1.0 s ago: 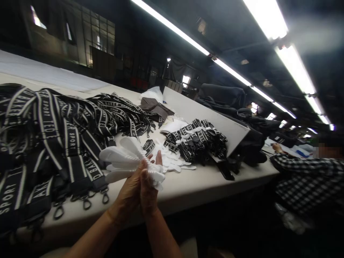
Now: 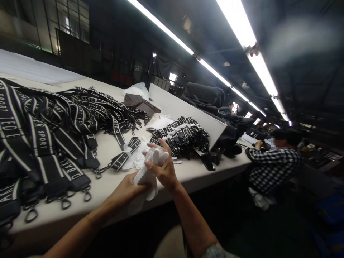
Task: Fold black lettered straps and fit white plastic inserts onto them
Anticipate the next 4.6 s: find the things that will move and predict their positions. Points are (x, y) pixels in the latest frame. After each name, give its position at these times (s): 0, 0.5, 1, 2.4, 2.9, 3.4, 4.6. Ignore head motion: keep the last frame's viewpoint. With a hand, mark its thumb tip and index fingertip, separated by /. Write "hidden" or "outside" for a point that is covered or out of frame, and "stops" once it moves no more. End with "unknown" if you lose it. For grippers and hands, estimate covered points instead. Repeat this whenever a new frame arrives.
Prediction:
bunch of white plastic inserts: (149, 172) (134, 169) (140, 167) (134, 180) (137, 134) (144, 168) (132, 151)
left hand: (151, 185)/(149, 180) (143, 178)/(141, 173) (149, 176)/(145, 172) (145, 199)/(145, 191) (135, 147)/(132, 140) (145, 173)/(145, 170) (130, 167)/(130, 167)
right hand: (146, 164)/(158, 141) (129, 187)/(126, 167) (143, 180)/(167, 154) (136, 158)/(138, 152) unknown

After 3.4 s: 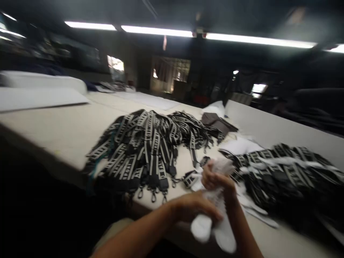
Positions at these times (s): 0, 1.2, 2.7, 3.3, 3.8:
bunch of white plastic inserts: (216, 204) (208, 173) (179, 155) (209, 184) (224, 174)
folded black strap with white band: (196, 173) (196, 173) (196, 173) (196, 173) (199, 164)
left hand: (215, 210)/(214, 203) (199, 190)/(199, 190) (187, 166)/(187, 167) (206, 175)/(216, 188) (196, 176)/(199, 176)
right hand: (214, 174)/(208, 167) (205, 164)/(216, 158) (191, 200)/(186, 189) (200, 190)/(201, 179) (224, 167)/(228, 166)

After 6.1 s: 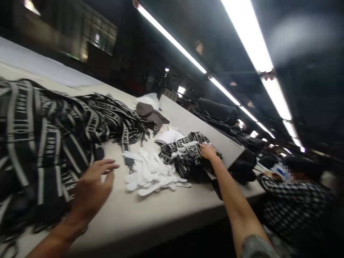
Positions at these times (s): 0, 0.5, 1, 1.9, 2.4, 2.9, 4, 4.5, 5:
black lettered strap: hidden hidden (114, 114) (314, 201) outside outside (193, 197) outside outside
left hand: (113, 172)/(120, 170) (102, 173)/(114, 170) (94, 173)/(108, 168) unknown
right hand: (203, 149)/(199, 145) (105, 146)/(106, 144) (103, 97)/(107, 108) outside outside outside (242, 192)/(242, 194) (233, 196)/(226, 185) outside

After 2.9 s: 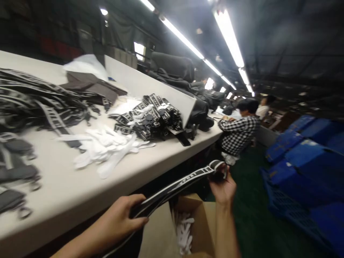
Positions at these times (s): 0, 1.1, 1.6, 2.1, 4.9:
black lettered strap: (180, 184) (130, 152) (145, 187) (105, 224) hidden
left hand: (141, 221)/(142, 218) (116, 174)/(121, 171) (132, 246)/outside (112, 181)/(124, 178) unknown
right hand: (224, 166)/(219, 168) (165, 133)/(162, 134) (173, 141)/(166, 134) (115, 218)/(113, 219) unknown

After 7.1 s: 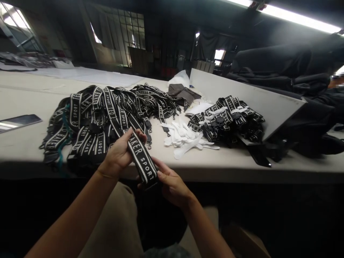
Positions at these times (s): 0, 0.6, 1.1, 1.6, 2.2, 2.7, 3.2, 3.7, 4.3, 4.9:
black lettered strap: (142, 159) (137, 146) (145, 153) (160, 187) (173, 172) (191, 163) (169, 146) (153, 134) (155, 136) (164, 146)
single white plastic insert: hidden hidden hidden hidden hidden hidden hidden hidden (197, 127) (161, 135)
left hand: (132, 130)/(136, 130) (130, 122)/(138, 125) (147, 138)/(153, 134) (165, 182)/(177, 184) (167, 168)/(168, 150) (186, 176)/(189, 168) (171, 148)/(172, 148) (156, 132)/(156, 133) (157, 134)/(158, 135) (166, 144)/(163, 139)
right hand: (157, 172)/(149, 158) (156, 167)/(154, 171) (149, 166)/(145, 169) (163, 159)/(157, 162) (184, 148)/(180, 146) (201, 147)/(194, 152) (189, 142)/(184, 143) (185, 154)/(183, 152) (195, 131)/(200, 134) (166, 142)/(168, 146)

